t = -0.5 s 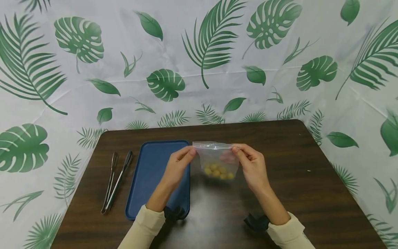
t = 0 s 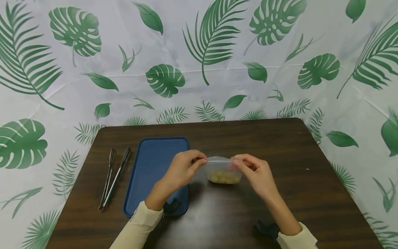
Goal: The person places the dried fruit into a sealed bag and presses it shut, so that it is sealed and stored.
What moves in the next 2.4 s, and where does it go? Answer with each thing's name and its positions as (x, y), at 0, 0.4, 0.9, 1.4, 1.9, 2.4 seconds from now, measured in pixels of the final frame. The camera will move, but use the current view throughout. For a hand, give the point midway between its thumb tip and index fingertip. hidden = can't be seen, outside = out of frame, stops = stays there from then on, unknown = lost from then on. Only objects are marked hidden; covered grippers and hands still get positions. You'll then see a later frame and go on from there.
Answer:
clear zip bag of yellow dried fruit: (223, 171) (219, 183) (218, 186) (218, 192) (212, 211) hidden
left hand: (208, 161) (210, 171) (211, 179) (218, 184) (211, 196) unknown
right hand: (235, 160) (231, 167) (225, 179) (218, 186) (220, 197) unknown

